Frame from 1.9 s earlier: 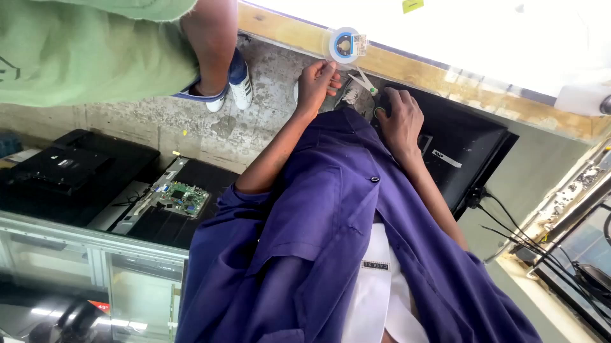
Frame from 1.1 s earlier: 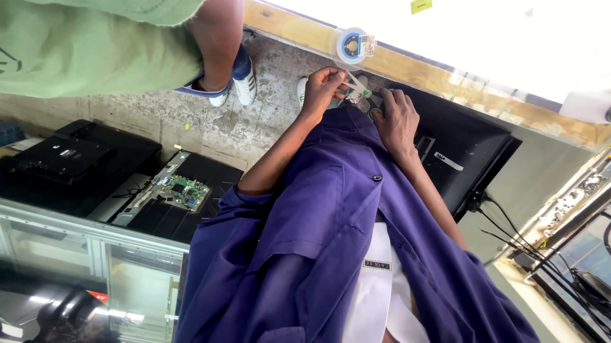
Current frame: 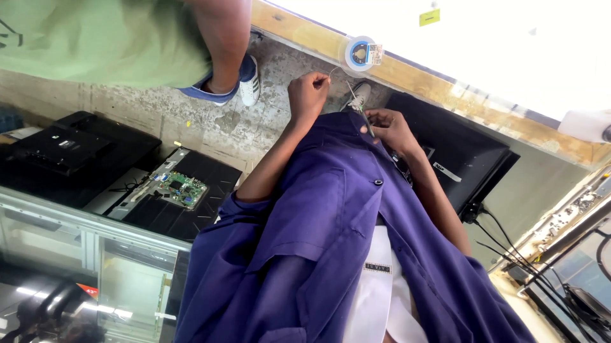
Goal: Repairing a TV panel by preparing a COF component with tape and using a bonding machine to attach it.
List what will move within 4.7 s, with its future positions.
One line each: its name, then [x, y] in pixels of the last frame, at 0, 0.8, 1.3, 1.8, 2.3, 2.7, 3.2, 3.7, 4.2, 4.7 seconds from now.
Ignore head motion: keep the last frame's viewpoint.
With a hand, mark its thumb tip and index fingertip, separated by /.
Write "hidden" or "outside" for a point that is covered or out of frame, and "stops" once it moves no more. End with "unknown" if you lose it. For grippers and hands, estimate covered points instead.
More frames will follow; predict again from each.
scissors with green and black handles: [361, 111] [341, 81] [341, 81] [448, 87] [481, 78] stops
thin strip of bonding tape: [334, 70] [321, 64] [328, 67] [336, 69] [362, 81] [381, 86] [387, 87] [391, 87] [448, 62] [435, 17]
left hand: [328, 79]/[328, 79] [311, 75]/[310, 75] [309, 73]/[309, 79] [332, 80]/[334, 79] [345, 83]/[344, 86] [366, 86]/[361, 85] [371, 86]/[367, 87] [378, 87]/[375, 84] [410, 67]/[413, 61] [412, 15]/[416, 9]
right hand: [359, 131]/[361, 114] [343, 94]/[337, 91] [340, 90]/[337, 90] [439, 103]/[453, 96] [421, 91]/[427, 89] [395, 91]/[392, 88] [395, 98]/[397, 94] [401, 96]/[404, 93] [463, 61]/[467, 62] [458, 12]/[455, 17]

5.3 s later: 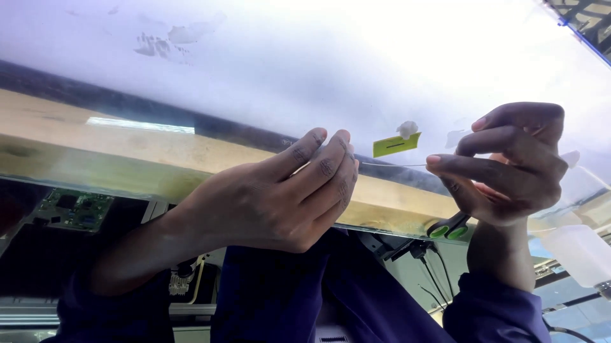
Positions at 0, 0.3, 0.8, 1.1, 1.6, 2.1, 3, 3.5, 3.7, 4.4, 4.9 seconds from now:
thin strip of bonding tape: [393, 165] [395, 164] [397, 161] [398, 159] [399, 157] [399, 153] stops
left hand: [347, 169]/[348, 154] [351, 174]/[350, 152] [357, 173]/[356, 151] [361, 170]/[358, 149] [364, 169]/[361, 146] [360, 178]/[362, 155] [369, 180]/[379, 148] [369, 177]/[377, 146] stops
right hand: [436, 163]/[435, 162] [437, 158]/[434, 160] [436, 155]/[435, 160] [433, 154]/[434, 158] [434, 150]/[433, 155] [432, 143]/[435, 150] [433, 148]/[432, 147] stops

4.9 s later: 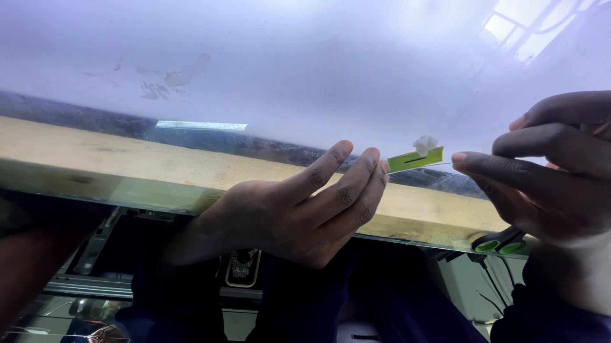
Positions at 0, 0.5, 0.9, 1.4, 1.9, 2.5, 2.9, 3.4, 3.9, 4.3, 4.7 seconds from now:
right hand: [463, 159]/[460, 159] [462, 157]/[459, 157] [461, 159]/[460, 158] [464, 155]/[458, 157] [462, 155]/[459, 158] [465, 157]/[458, 159] [466, 160]/[457, 164] [459, 157]/[458, 158] [459, 151]/[459, 155] [461, 154]/[457, 160] [448, 174]/[446, 177]

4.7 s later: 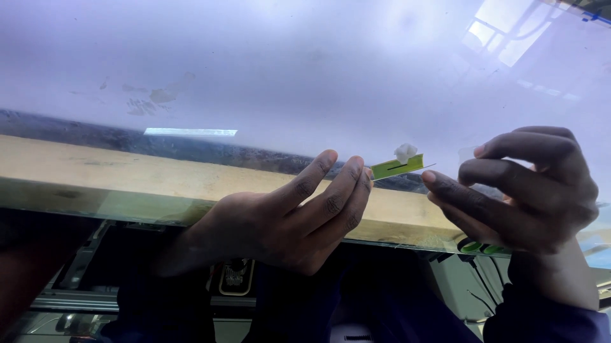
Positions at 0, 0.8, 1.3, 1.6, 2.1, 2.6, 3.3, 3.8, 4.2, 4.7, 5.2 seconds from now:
right hand: [429, 179]/[428, 181] [390, 187]/[379, 185] [393, 181]/[378, 183] [395, 182]/[380, 183] [459, 184]/[426, 176] [462, 179]/[426, 167] [451, 185]/[426, 168] [452, 183]/[426, 172] [455, 180]/[428, 173] [461, 180]/[428, 171] [401, 185]/[393, 185]

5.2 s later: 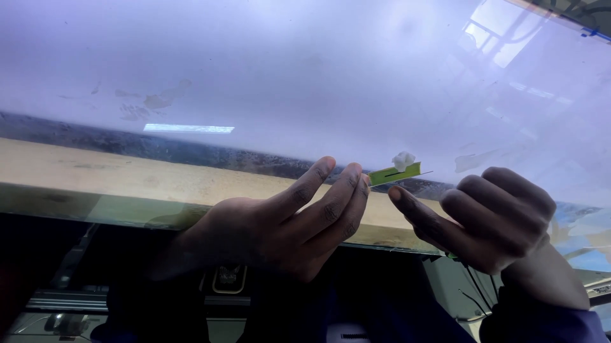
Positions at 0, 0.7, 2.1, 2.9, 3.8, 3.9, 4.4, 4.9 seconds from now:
left hand: [356, 207]/[362, 178] [355, 209]/[364, 180] [352, 216]/[360, 180] [350, 212]/[361, 180] [346, 223]/[358, 180] [347, 224]/[360, 182] [351, 217]/[362, 182] [354, 217]/[366, 186]
right hand: [400, 191]/[393, 190] [430, 191]/[401, 178] [409, 204]/[387, 186] [456, 191]/[418, 176] [391, 191]/[375, 189] [388, 190]/[377, 188] [435, 204]/[405, 183] [459, 198]/[430, 185]

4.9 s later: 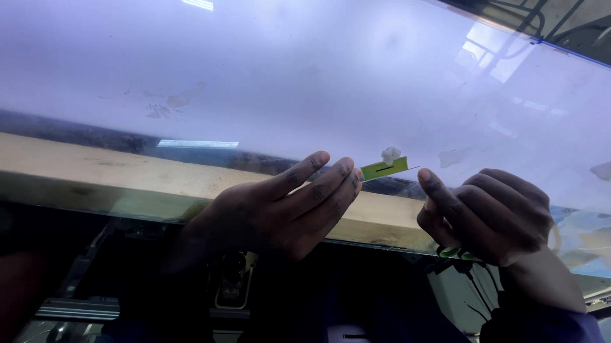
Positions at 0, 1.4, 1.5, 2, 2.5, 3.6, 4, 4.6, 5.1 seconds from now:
thin strip of bonding tape: [390, 174] [377, 175] stops
small white cotton wad: [390, 155] [495, 204] outside outside outside outside outside [500, 255] [397, 172]
left hand: [346, 198]/[358, 172] [239, 273]/[259, 265] [233, 265]/[255, 264] [278, 251]/[290, 235] [280, 246]/[292, 230] [280, 247]/[288, 231] [287, 251]/[294, 236] [259, 251]/[276, 236] [213, 209]/[227, 195]
right hand: [445, 186]/[418, 175] [532, 233]/[526, 230] outside outside outside outside outside [520, 268]/[516, 279] [402, 181]/[396, 183]

